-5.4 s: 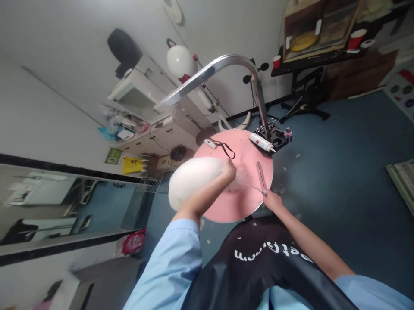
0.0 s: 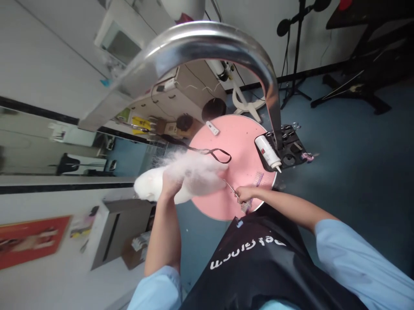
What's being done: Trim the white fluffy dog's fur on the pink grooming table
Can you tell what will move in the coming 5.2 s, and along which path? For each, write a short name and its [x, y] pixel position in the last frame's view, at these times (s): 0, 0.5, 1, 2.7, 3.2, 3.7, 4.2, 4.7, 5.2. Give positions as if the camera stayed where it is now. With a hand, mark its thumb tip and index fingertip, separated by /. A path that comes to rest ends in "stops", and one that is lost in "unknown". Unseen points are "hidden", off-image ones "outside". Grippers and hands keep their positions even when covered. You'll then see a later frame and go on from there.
white fluffy dog: [186, 179] [185, 179] hidden [168, 215] [168, 215] [168, 215] [168, 215] [174, 200] [165, 197]
metal grooming scissors: [234, 191] [236, 190] [239, 191] [277, 199] [249, 258] [252, 272] [266, 248] [258, 234] [236, 215]
purple metal comb: [258, 181] [258, 181] [258, 181] [281, 173] [262, 214] [258, 220] [274, 204] [268, 204] [249, 196]
right hand: [241, 204]/[239, 201] [241, 202]/[241, 199] [244, 203]/[243, 200] [282, 197]/[286, 194] [246, 264]/[252, 259] [242, 276]/[254, 274] [261, 251]/[267, 252] [263, 236]/[263, 236] [227, 226]/[231, 228]

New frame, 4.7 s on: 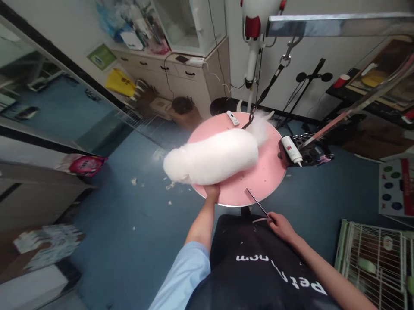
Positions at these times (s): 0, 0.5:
white fluffy dog: [217, 157] [211, 149]
metal grooming scissors: [263, 220] [249, 197]
purple metal comb: [257, 203] [240, 192]
left hand: [218, 179]/[215, 176] [206, 191]/[207, 186]
right hand: [269, 220]/[266, 222] [237, 207]/[240, 210]

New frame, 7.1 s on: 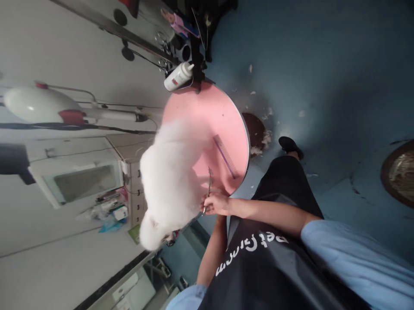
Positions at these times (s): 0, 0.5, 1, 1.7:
white fluffy dog: hidden [186, 177] [182, 190] [175, 220]
metal grooming scissors: [208, 189] [230, 167] [202, 158] [193, 158]
right hand: [203, 207]/[203, 202] [244, 178]/[244, 179] [206, 160]/[214, 151] [195, 159]/[200, 151]

